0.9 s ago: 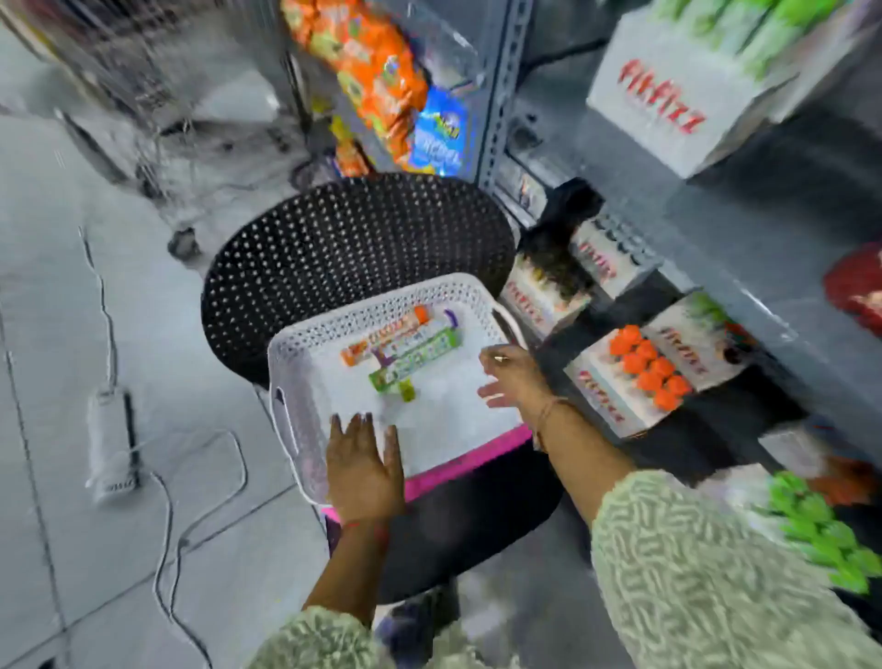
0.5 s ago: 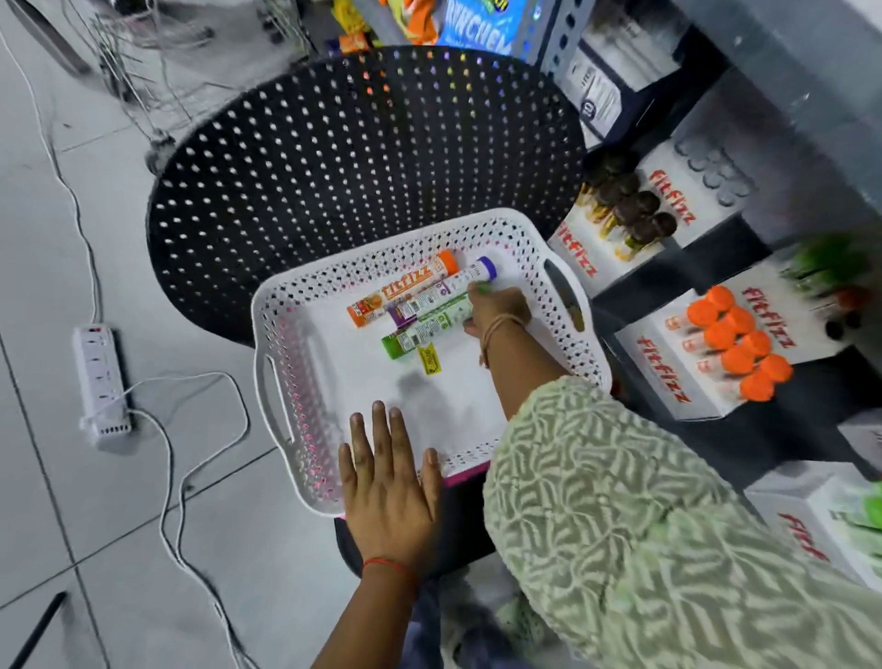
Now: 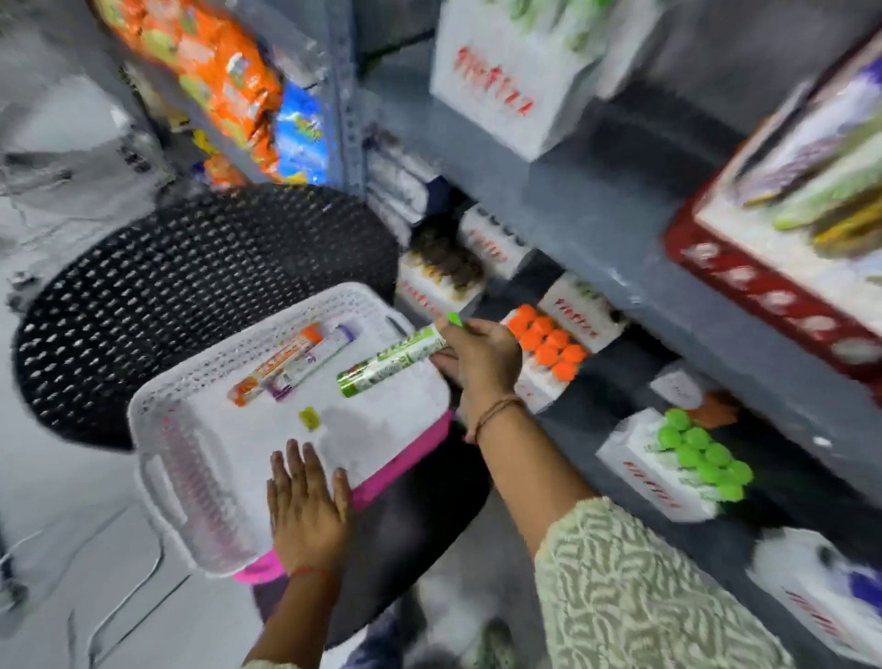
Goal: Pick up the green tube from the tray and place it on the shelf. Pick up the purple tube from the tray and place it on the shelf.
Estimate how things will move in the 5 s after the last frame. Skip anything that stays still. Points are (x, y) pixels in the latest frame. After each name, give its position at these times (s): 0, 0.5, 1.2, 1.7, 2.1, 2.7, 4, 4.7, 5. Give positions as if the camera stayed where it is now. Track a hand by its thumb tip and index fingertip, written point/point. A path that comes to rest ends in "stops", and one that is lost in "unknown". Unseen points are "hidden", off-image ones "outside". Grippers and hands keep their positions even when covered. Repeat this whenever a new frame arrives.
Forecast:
green Fitfizz tube: (397, 356) outside outside outside outside hidden outside stops
purple Fitfizz tube: (310, 361) (310, 361) (310, 361) (310, 361) (310, 361) (310, 361) outside outside outside
left hand: (341, 470)/(305, 448) (841, 428)/(817, 364) (880, 441)/(868, 377) (880, 444)/(873, 378) (879, 441)/(866, 378) (405, 423)/(366, 393) (657, 371)/(623, 323) (844, 404)/(808, 337) (847, 406)/(809, 336)
right hand: (435, 324)/(445, 324) outside outside outside outside (545, 317)/(538, 306) outside outside outside

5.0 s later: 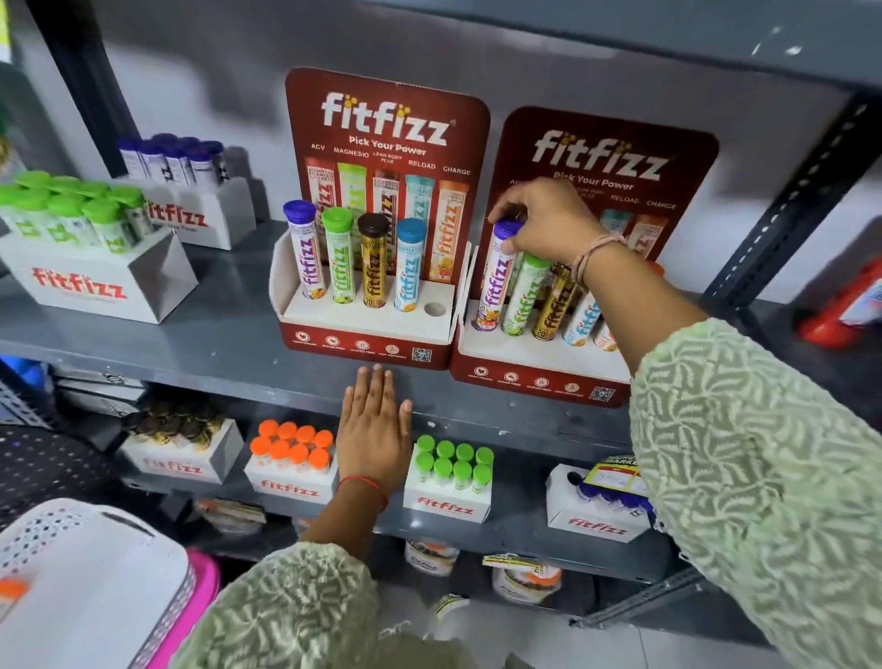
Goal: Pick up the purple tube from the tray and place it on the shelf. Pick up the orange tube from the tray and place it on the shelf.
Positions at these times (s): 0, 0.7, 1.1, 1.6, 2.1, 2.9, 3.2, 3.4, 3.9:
orange Fitfizz tube: (8, 595) (8, 595) (8, 595) (8, 595) outside (334, 307) (433, 259) stops
left hand: (405, 402)/(382, 365) (404, 398)/(384, 365) (372, 407)/(351, 374) outside outside (325, 415)/(301, 384) (368, 392)/(350, 362) stops
right hand: (502, 250)/(489, 222) (511, 260)/(496, 232) (479, 249)/(466, 199) (70, 560)/(69, 551) outside/(5, 590) (309, 243)/(331, 249) (413, 193)/(446, 185) (437, 221)/(439, 202) (427, 225)/(436, 200)

